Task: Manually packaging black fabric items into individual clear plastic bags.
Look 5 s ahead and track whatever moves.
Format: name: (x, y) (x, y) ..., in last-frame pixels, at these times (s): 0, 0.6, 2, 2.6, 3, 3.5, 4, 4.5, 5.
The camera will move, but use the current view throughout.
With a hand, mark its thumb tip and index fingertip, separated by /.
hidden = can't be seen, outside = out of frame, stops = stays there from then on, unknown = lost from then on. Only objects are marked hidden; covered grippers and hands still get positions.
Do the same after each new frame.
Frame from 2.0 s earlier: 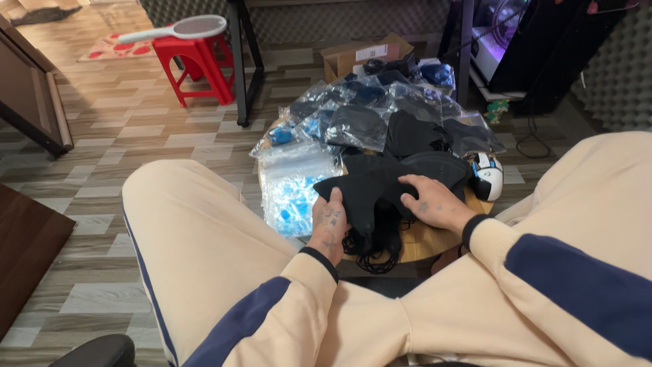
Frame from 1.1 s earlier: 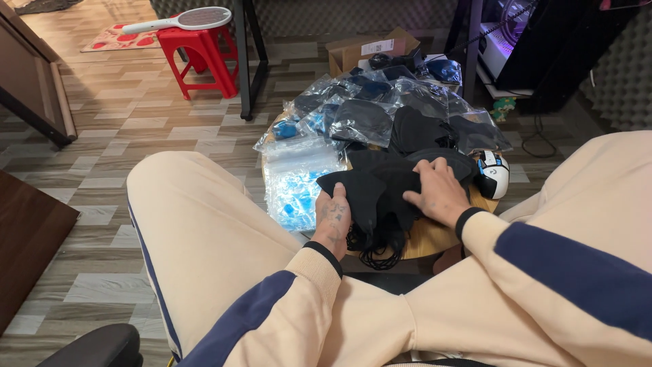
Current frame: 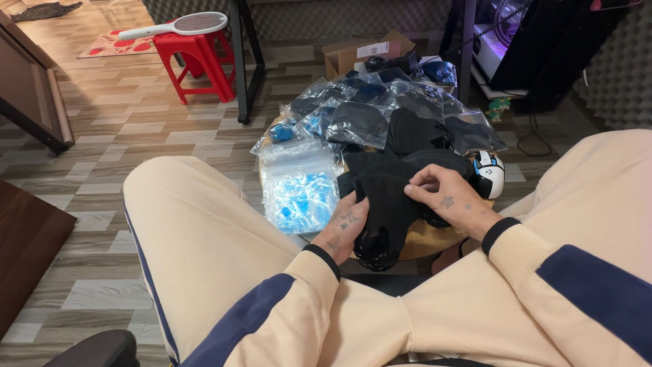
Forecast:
stack of black fabric masks: (379, 204) (388, 204) (369, 196) (366, 194) (357, 193) (377, 205) (383, 205) stops
black fabric mask: hidden hidden (436, 172) (437, 169) (414, 186) (385, 205) (388, 203) hidden hidden
left hand: (381, 182)/(374, 188) (358, 160)/(372, 165) (341, 185)/(336, 192) (341, 184)/(336, 191) (336, 183)/(332, 190) (370, 184)/(359, 189) (362, 162)/(366, 184) (346, 160)/(369, 158) (359, 161)/(376, 169)
right hand: (407, 193)/(411, 189) (410, 184)/(402, 190) (406, 211)/(400, 194) (406, 196)/(416, 173) (436, 175)/(434, 171) (406, 198)/(404, 194) (410, 196)/(413, 191) (411, 185)/(403, 192) (409, 183)/(402, 194)

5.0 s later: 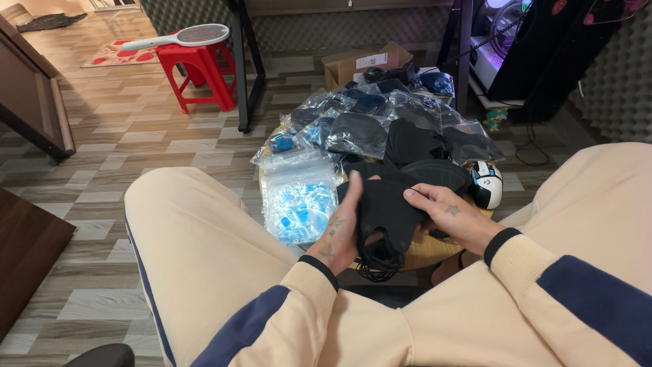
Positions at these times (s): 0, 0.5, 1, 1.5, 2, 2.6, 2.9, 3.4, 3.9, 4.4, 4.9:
stack of black fabric masks: (386, 214) (371, 207) (367, 205) (362, 206) (360, 200) (381, 215) (385, 217) (386, 216) (385, 215) (372, 208) (369, 207)
black fabric mask: hidden hidden (434, 180) (435, 180) (417, 194) (389, 213) (391, 213) hidden hidden hidden hidden
left hand: (358, 171)/(375, 178) (346, 194)/(341, 203) (342, 193)/(336, 201) (341, 192)/(334, 200) (340, 187)/(332, 195) (374, 191)/(365, 197) (369, 177)/(369, 194) (358, 171)/(370, 177) (357, 174)/(373, 182) (350, 194)/(341, 203) (343, 195)/(335, 203)
right hand: (408, 192)/(401, 203) (408, 201)/(406, 194) (402, 214)/(398, 200) (399, 215)/(404, 179) (434, 180)/(432, 177) (407, 204)/(408, 200) (410, 200)/(414, 197) (410, 194)/(405, 203) (406, 193)/(400, 204) (410, 197)/(407, 192) (405, 217)/(397, 205)

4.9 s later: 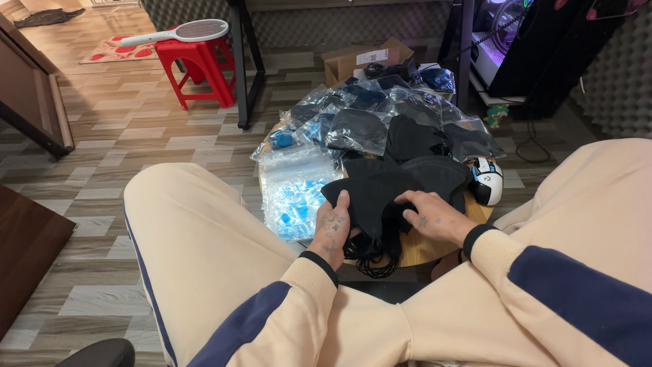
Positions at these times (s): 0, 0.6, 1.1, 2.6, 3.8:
stack of black fabric masks: (369, 202) (368, 201) (355, 194) (385, 206) (365, 196)
black fabric mask: (435, 176) (437, 176) (414, 201) hidden hidden
left hand: (343, 190)/(335, 198) (346, 189)/(336, 198) (335, 181)/(327, 189) (347, 163)/(369, 163) (339, 184)/(331, 194)
right hand: (405, 213)/(397, 201) (406, 207)/(407, 199) (437, 187)/(432, 182) (410, 189)/(406, 195) (402, 208)/(396, 193)

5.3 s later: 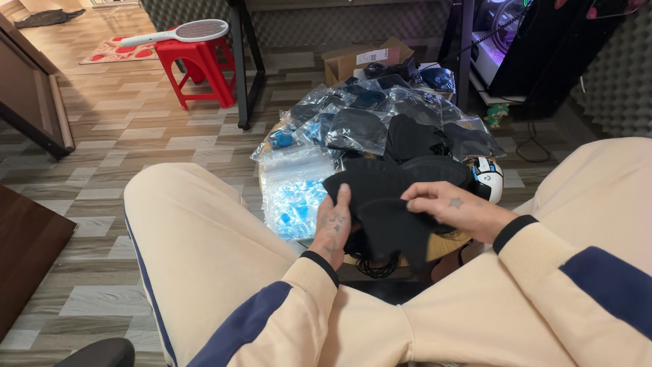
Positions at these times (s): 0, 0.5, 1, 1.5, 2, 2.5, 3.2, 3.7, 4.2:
stack of black fabric masks: (365, 189) (379, 209) (386, 210) (386, 208) (385, 209) (367, 205) (368, 201) (361, 199) (366, 195)
black fabric mask: (395, 226) (387, 209) (388, 207) hidden hidden hidden hidden hidden hidden
black fabric mask: hidden hidden hidden hidden hidden (435, 178) (437, 174) (416, 179) (387, 215)
left hand: (344, 180)/(334, 189) (375, 187)/(364, 193) (373, 180)/(368, 193) (347, 165)/(372, 163) (370, 190)/(365, 200) (346, 193)/(339, 202) (345, 194)/(337, 201) (341, 190)/(331, 199) (357, 183)/(346, 191)
right hand: (413, 203)/(403, 205) (409, 196)/(413, 195) (412, 188)/(413, 191) (409, 187)/(402, 203) (408, 183)/(404, 198) (404, 205)/(400, 195) (412, 197)/(420, 182) (440, 169)/(439, 162) (416, 193)/(409, 194)

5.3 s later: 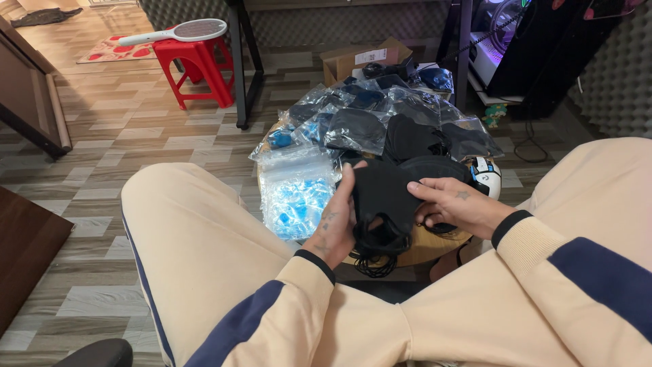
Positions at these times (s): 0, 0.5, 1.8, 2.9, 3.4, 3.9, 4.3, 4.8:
stack of black fabric masks: (385, 204) (391, 203) (411, 187) (423, 149) (421, 167) (402, 190) (396, 197) (393, 187)
clear plastic bag: hidden (297, 195) (303, 194) (374, 208) (378, 213) (382, 205) (389, 194) (391, 181)
left hand: (348, 163)/(364, 167) (371, 187)/(364, 182) (294, 193)/(271, 195) (373, 184)/(368, 181) (392, 195)/(386, 189) (394, 185)/(383, 173) (378, 174)/(345, 145) (383, 176)/(368, 168)
right hand: (411, 185)/(406, 195) (414, 179)/(411, 188) (415, 184)/(417, 178) (440, 152)/(441, 139) (432, 168)/(431, 167) (429, 187)/(422, 183) (426, 193)/(424, 196) (421, 179)/(418, 173)

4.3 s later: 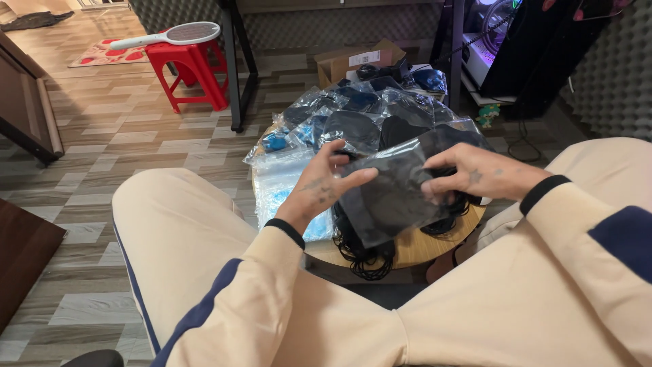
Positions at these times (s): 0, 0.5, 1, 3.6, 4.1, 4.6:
stack of black fabric masks: (395, 196) (392, 186) (394, 166) hidden hidden hidden
clear plastic bag: (388, 193) (390, 180) (395, 154) hidden hidden hidden
left hand: (377, 173)/(344, 145) (382, 175)/(368, 168) (360, 153)/(372, 155) (384, 217)/(379, 215) (382, 219)/(379, 217) (372, 213)/(376, 210)
right hand: (425, 192)/(422, 196) (419, 178)/(416, 172) (412, 199)/(401, 199) unknown

